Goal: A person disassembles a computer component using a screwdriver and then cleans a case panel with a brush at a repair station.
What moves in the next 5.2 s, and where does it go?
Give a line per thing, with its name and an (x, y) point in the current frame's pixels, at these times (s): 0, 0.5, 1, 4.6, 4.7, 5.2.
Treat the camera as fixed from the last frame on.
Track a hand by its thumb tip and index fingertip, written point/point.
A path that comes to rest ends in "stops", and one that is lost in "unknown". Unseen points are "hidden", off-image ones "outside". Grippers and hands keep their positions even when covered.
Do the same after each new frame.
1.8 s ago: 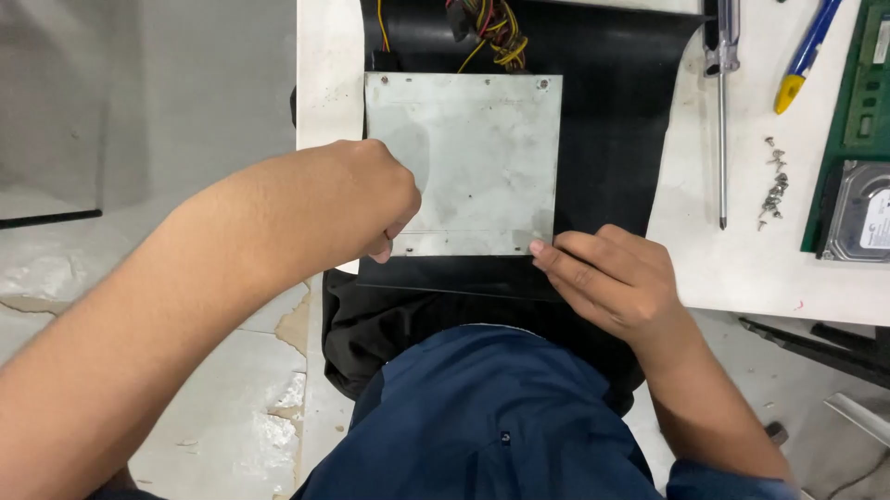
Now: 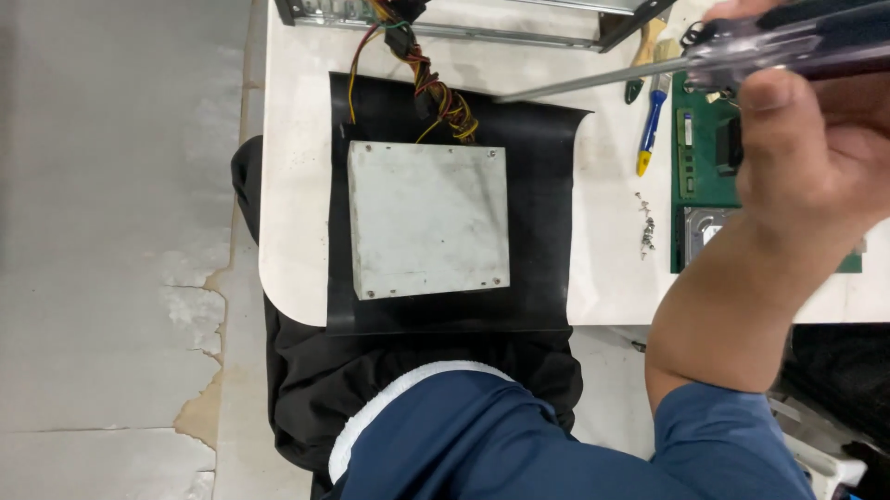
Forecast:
screwdriver with clear purple handle: (751, 54) (747, 112) (754, 124) (670, 47) (671, 46) (652, 38)
right hand: (759, 77)/(758, 31) (756, 129)/(781, 64) (723, 154)/(817, 69) (685, 69)/(757, 5) (701, 69)/(733, 21) (722, 63)/outside

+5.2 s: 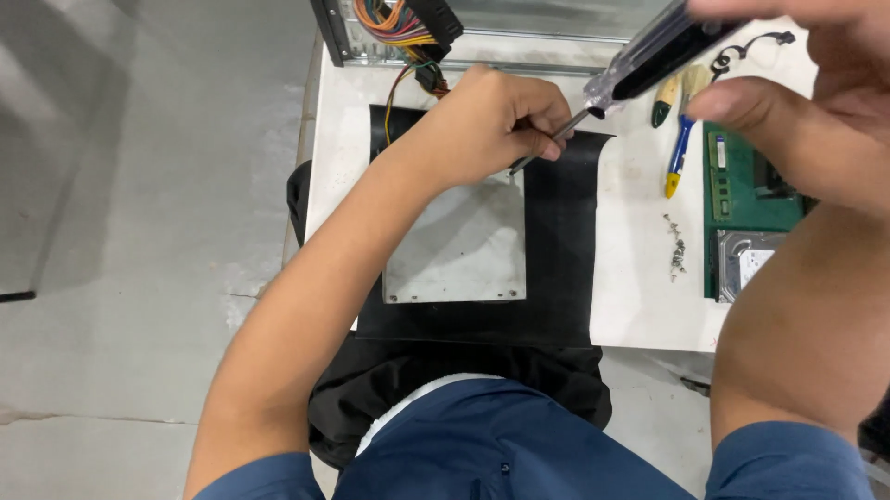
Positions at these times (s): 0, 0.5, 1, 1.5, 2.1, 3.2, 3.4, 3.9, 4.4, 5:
screwdriver with clear purple handle: (633, 72) (662, 79) (645, 77) (648, 68) (638, 158) (430, 322) (431, 317) (430, 306) stops
left hand: (542, 151)/(544, 146) (552, 164)/(545, 151) (552, 168)/(523, 142) (553, 158)/(565, 159) (513, 231)/(505, 208) (401, 343)/(388, 324) (397, 342)/(388, 321) (398, 337)/(389, 318) (396, 336)/(387, 312) (381, 331)/(398, 315)

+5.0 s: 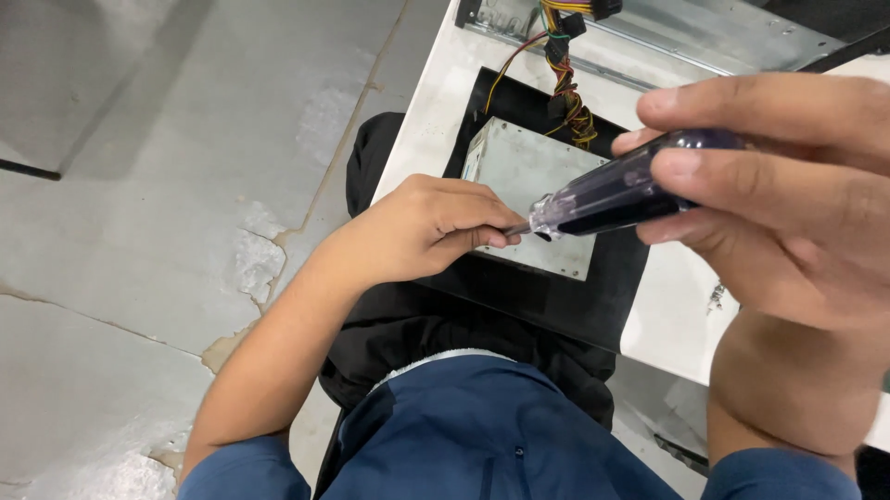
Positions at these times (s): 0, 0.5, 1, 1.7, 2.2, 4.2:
screwdriver with clear purple handle: (598, 199) (596, 207) (597, 208) (600, 196) (604, 204) (591, 242)
left hand: (504, 239)/(526, 228) (507, 247)/(520, 233) (505, 243)/(517, 229) (504, 242)/(515, 226) (495, 237)/(510, 227) (485, 265)/(477, 239)
right hand: (664, 207)/(677, 170) (658, 226)/(675, 181) (665, 209)/(675, 180) (665, 212)/(686, 166) (652, 282)/(676, 134) (633, 357)/(679, 161)

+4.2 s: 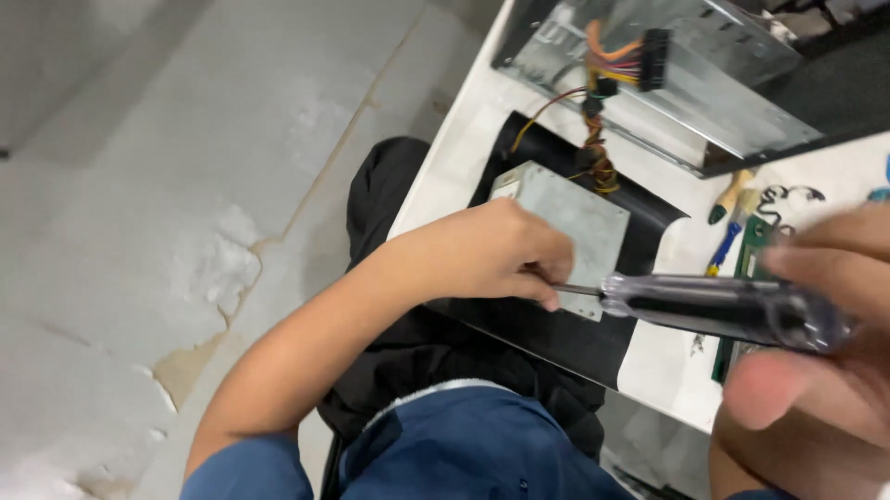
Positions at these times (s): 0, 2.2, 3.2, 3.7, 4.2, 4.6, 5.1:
screwdriver with clear purple handle: (681, 303) (682, 351) (666, 376) (667, 370) (662, 349) (632, 297) (651, 270)
multicolored power supply cable bundle: (601, 94) (601, 94) (600, 106) (625, 113) (597, 104) (600, 92) (600, 92)
left hand: (550, 309)/(546, 284) (544, 163)/(513, 155) (569, 161)/(565, 157) (581, 132)/(598, 136) (539, 125)/(536, 126) (580, 317)/(566, 294) (579, 294)/(575, 287)
right hand: (750, 417)/(783, 244) (768, 426)/(761, 400) (723, 456)/(703, 417) (750, 476)/(699, 405) (727, 437)/(699, 388) (665, 335)/(684, 262) (682, 318)/(722, 221)

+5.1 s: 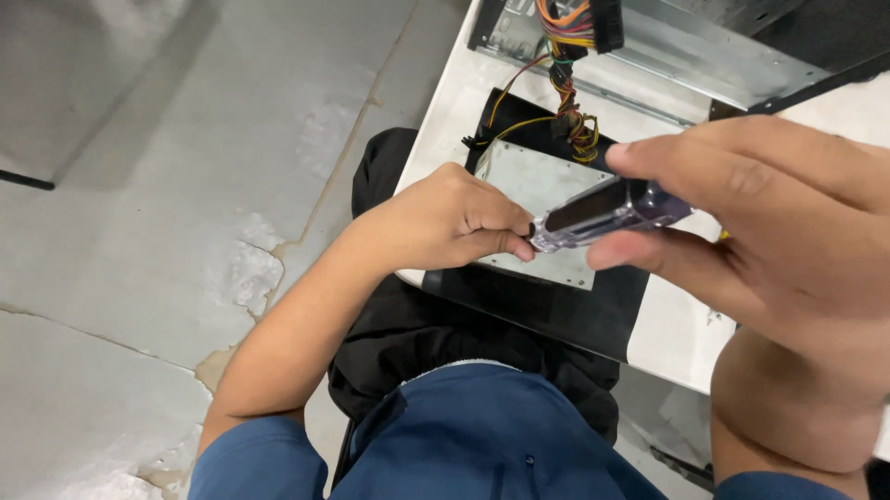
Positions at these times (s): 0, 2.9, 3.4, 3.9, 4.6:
screwdriver with clear purple handle: (587, 217) (619, 34) (626, 51) (654, 41) (707, 78)
left hand: (531, 251)/(529, 245) (585, 97)/(566, 91) (585, 108)/(576, 99) (583, 112)/(579, 98) (513, 143)/(518, 138)

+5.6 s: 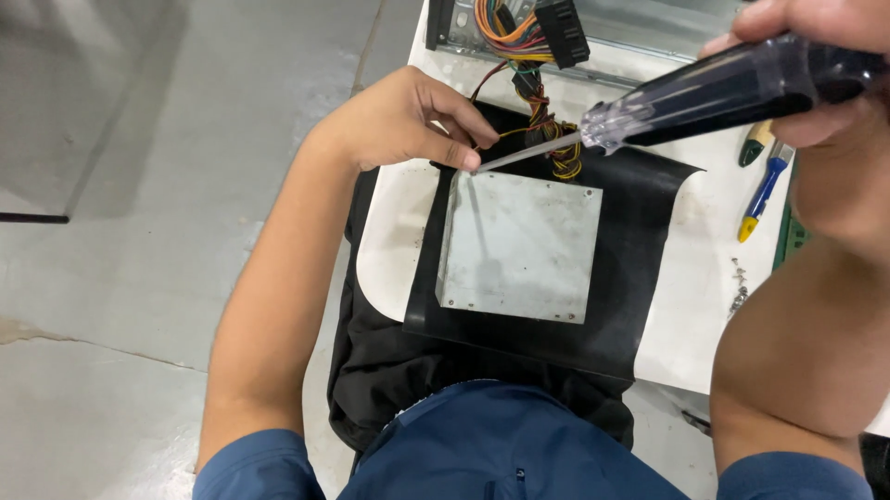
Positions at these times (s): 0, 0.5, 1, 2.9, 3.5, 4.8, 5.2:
screwdriver with clear purple handle: (674, 107) (645, 92) (652, 86) (674, 85) (653, 85) (574, 93) (604, 73)
left hand: (476, 169)/(492, 143) (483, 177)/(490, 162) (489, 176)/(495, 160) (470, 181)/(470, 176) (482, 179)/(485, 169) (483, 177)/(487, 168) (508, 177)/(498, 166)
right hand: (811, 87)/(784, 22) (759, 61)/(734, 1) (769, 48)/(739, 0) (887, 146)/(810, 103) (752, 70)/(751, 20) (663, 77)/outside (570, 114)/outside

